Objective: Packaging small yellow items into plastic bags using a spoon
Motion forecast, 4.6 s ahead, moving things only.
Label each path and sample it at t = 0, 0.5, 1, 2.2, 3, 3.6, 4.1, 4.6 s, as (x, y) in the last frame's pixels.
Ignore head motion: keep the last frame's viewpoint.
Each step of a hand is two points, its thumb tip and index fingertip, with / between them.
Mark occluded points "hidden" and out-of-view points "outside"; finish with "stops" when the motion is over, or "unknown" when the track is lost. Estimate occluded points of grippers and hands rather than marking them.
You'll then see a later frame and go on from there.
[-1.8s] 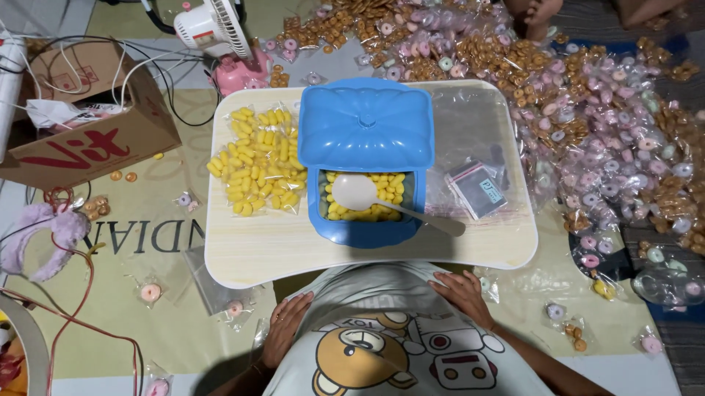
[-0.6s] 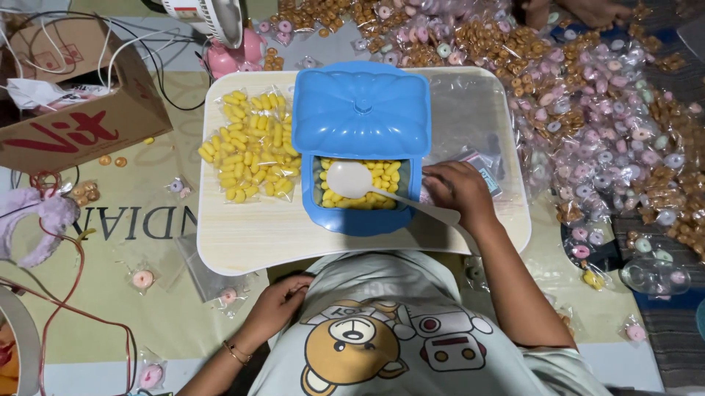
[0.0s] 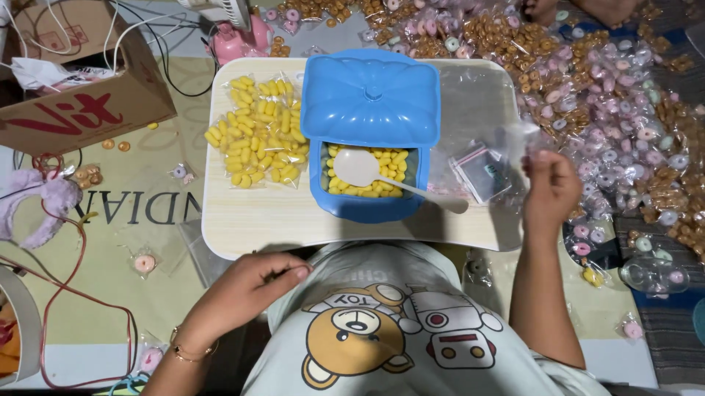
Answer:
white plastic spoon: (394, 183) (394, 183) (394, 183) (394, 183) (396, 188) (422, 194) (406, 175) (421, 184)
small clear plastic bag: (515, 143) (455, 198) (410, 202) (390, 206) (286, 176) (298, 165) (323, 178) (328, 178)
left hand: (304, 271)/(308, 280) (394, 228)/(390, 172) (398, 213)/(394, 213) (398, 225)/(380, 177) (278, 185)/(279, 184) (284, 178)/(290, 171) (305, 181)/(311, 177) (314, 188)/(316, 180)
right hand: (541, 154)/(534, 159) (509, 195)/(498, 212) (444, 206)/(431, 198) (424, 203)/(424, 195) (463, 233)/(471, 178) (474, 203)/(463, 197) (448, 174)/(435, 173) (476, 177)/(462, 180)

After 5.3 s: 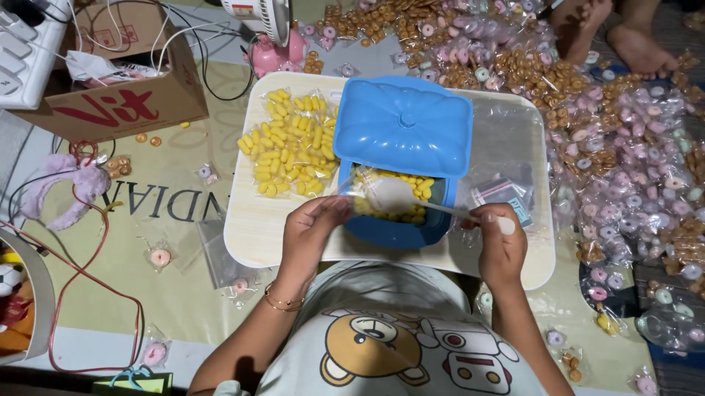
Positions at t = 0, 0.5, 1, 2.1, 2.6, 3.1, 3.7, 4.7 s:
white plastic spoon: (435, 206) (434, 211) (446, 203) (448, 212) (436, 209) (451, 202) (437, 198) (440, 201)
right hand: (489, 212)/(473, 214) (480, 217)/(465, 222) (497, 217)/(487, 215) (486, 243)/(477, 241) (486, 206)/(469, 213) (518, 203)/(497, 207) (489, 206)/(474, 207) (502, 200)/(484, 204)

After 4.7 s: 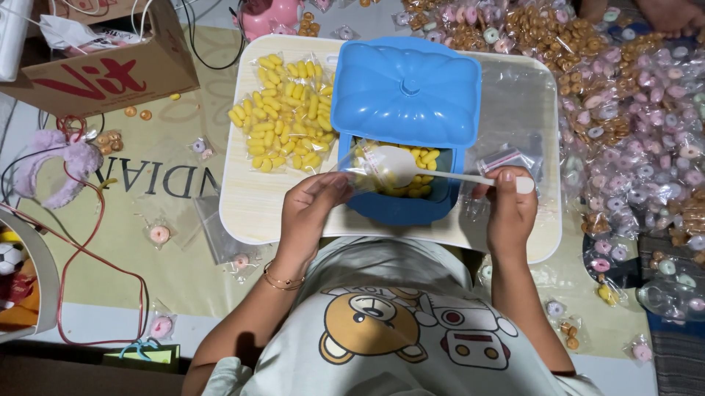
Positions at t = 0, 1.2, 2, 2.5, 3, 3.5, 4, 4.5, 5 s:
white plastic spoon: (443, 174) (448, 181) (543, 172) (551, 177) (486, 179) (450, 177) (445, 181) (443, 183) (448, 199)
small clear plastic bag: (361, 169) (354, 171) (395, 156) (390, 165) (343, 143) (350, 156) (364, 164) stops
small yellow oval piece: hidden hidden (417, 162) (409, 186) (328, 165) (334, 179) (346, 186) stops
left hand: (344, 182)/(347, 173) (340, 180)/(342, 173) (398, 175)/(406, 176) (407, 176)/(420, 162) (319, 161)/(326, 149) (323, 166)/(338, 155) (338, 174)/(352, 162) stops
right hand: (509, 172)/(490, 177) (518, 170)/(503, 178) (663, 192)/(641, 191) (679, 191)/(650, 194) (554, 225)/(543, 204) (500, 197)/(479, 195) (489, 188)/(473, 194) (487, 209)/(474, 207) (478, 254)/(472, 234)

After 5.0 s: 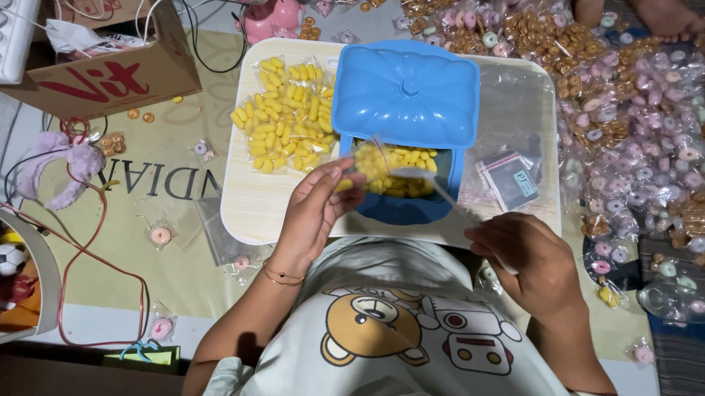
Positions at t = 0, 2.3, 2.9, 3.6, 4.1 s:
white plastic spoon: (447, 198) (452, 168) (440, 172) (425, 175) (444, 173)
small clear plastic bag: (363, 163) (300, 139) (302, 156) (313, 153) (310, 155)
small yellow oval piece: (343, 185) (289, 171) (294, 181) (302, 180) (298, 184)
left hand: (336, 172)/(350, 162) (278, 158)/(289, 147) (286, 169)/(296, 157) (295, 168)/(305, 155) (291, 174)/(301, 160)
right hand: (477, 251)/(471, 232) (542, 365)/(439, 313) (503, 174)/(499, 147) (484, 187)/(471, 193) (520, 167)/(505, 171)

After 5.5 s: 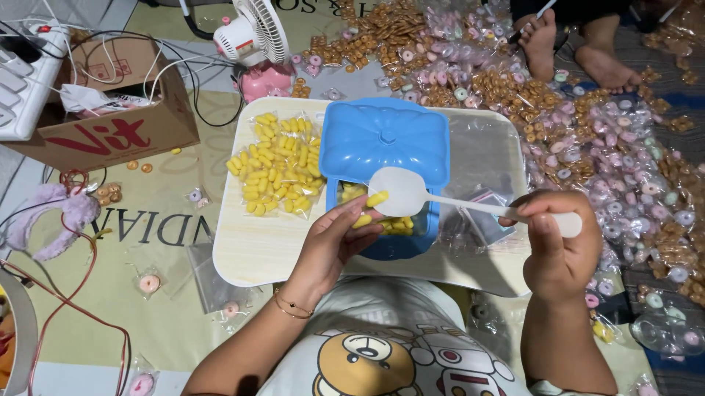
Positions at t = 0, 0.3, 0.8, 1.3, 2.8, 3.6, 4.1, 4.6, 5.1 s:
white plastic spoon: (463, 204) (463, 204) (478, 202) (488, 205) (422, 233) (416, 211) (417, 216) (431, 219) (436, 218)
small clear plastic bag: (370, 206) (373, 206) (375, 203) (375, 209) (297, 193) (306, 197) (313, 196) (312, 196) (308, 198)
small yellow oval piece: (361, 221) (368, 221) hidden hidden (290, 221) (299, 226) stops
small yellow oval piece: (377, 199) (374, 199) (369, 206) hidden (287, 209) (298, 215) (308, 214) (306, 214) (302, 217)
left hand: (356, 211)/(368, 198) (365, 212)/(371, 202) (365, 213)/(371, 197) (359, 214)/(366, 204) (281, 207)/(292, 194) (293, 212)/(304, 201) (302, 212)/(313, 202) (301, 211)/(312, 201) (296, 213)/(307, 203)
right hand: (540, 215)/(529, 212) (553, 232)/(525, 222) (572, 230)/(559, 218) (591, 232)/(580, 221) (450, 249)/(449, 252) (456, 225)/(444, 233) (459, 222)/(445, 230) (481, 211)/(462, 223) (493, 212)/(475, 220)

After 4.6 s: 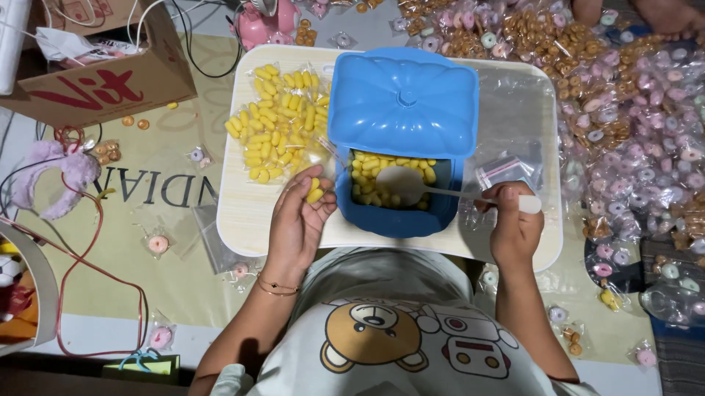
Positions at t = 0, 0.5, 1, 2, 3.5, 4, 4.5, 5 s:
white plastic spoon: (452, 192) (458, 191) (454, 189) (503, 194) (537, 220) (532, 221) (522, 225) (527, 219)
small clear plastic bag: (321, 164) (316, 167) (315, 166) (331, 163) (387, 188) (385, 190) (383, 203) (384, 200)
small yellow oval piece: (314, 196) (311, 199) (308, 199) (334, 197) (370, 207) (365, 206) (363, 213) (361, 210)
small yellow oval piece: (314, 184) (309, 187) (308, 187) (331, 185) hidden hidden hidden hidden
small yellow oval piece: hidden hidden (387, 197) (414, 187) (385, 196) (382, 197) (379, 207) (389, 208)
left hand: (308, 182)/(320, 170) (303, 183)/(315, 171) (302, 183)/(314, 171) (316, 185)/(337, 166) (393, 212)/(401, 190) (388, 212)/(405, 186) (395, 219)/(402, 191) (386, 212)/(404, 180)
right hand: (510, 187)/(486, 198) (524, 188)/(501, 195) (518, 182)/(495, 192) (594, 193)/(574, 200) (650, 262)/(617, 247) (642, 261)/(605, 245) (631, 249)/(589, 236) (637, 243)/(599, 233)

